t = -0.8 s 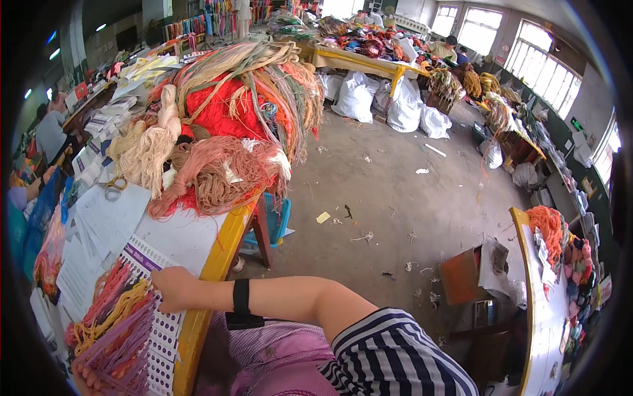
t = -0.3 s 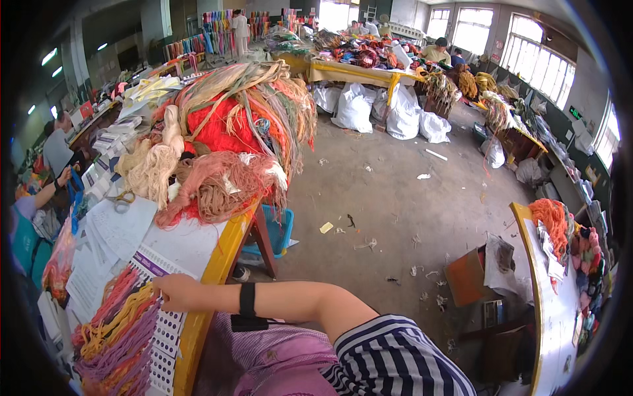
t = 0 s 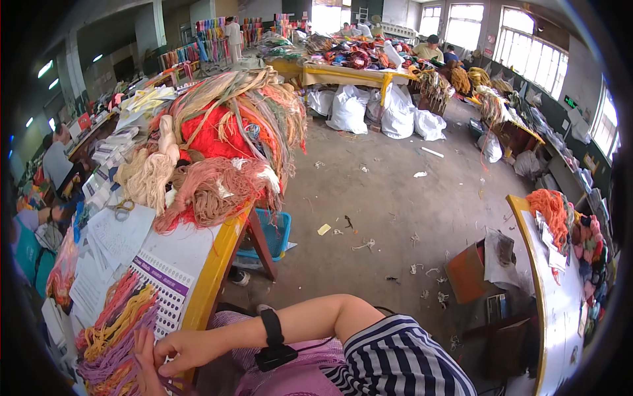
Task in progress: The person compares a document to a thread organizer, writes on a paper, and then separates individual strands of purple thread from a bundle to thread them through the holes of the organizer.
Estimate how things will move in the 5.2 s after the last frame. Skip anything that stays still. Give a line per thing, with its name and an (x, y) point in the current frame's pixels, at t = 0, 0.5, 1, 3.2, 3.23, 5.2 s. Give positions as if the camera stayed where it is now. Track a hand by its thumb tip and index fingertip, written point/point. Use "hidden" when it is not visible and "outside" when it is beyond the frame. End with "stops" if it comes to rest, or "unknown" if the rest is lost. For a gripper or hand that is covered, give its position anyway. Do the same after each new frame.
bunch of purple thread strands: (163, 368) (168, 346) (173, 330) (167, 325) (167, 325) hidden
left hand: (136, 352)/(150, 340) (161, 342)/(175, 346) (159, 327)/(170, 323) (157, 324)/(166, 318) (155, 324)/(164, 317) unknown
right hand: (165, 370)/(172, 367) (171, 344)/(179, 348) (180, 326)/(182, 330) (177, 322)/(172, 321) (176, 322)/(171, 322) (343, 119)/(344, 115)

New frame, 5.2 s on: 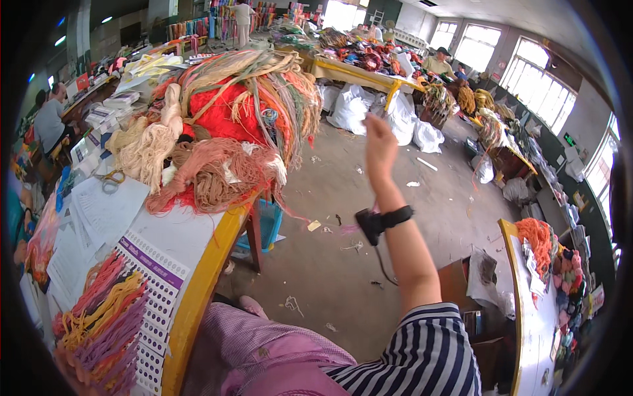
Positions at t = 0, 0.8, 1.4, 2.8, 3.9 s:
white and purple thread organizer card: (150, 302) (148, 289) (142, 287) (142, 286) (151, 305)
bunch of purple thread strands: hidden (155, 324) (145, 293) (152, 284) hidden
right hand: (370, 122)/(370, 118) (165, 271)/(165, 268) (166, 278)/(163, 270) (165, 290)/(155, 258) (152, 327)/(130, 296)

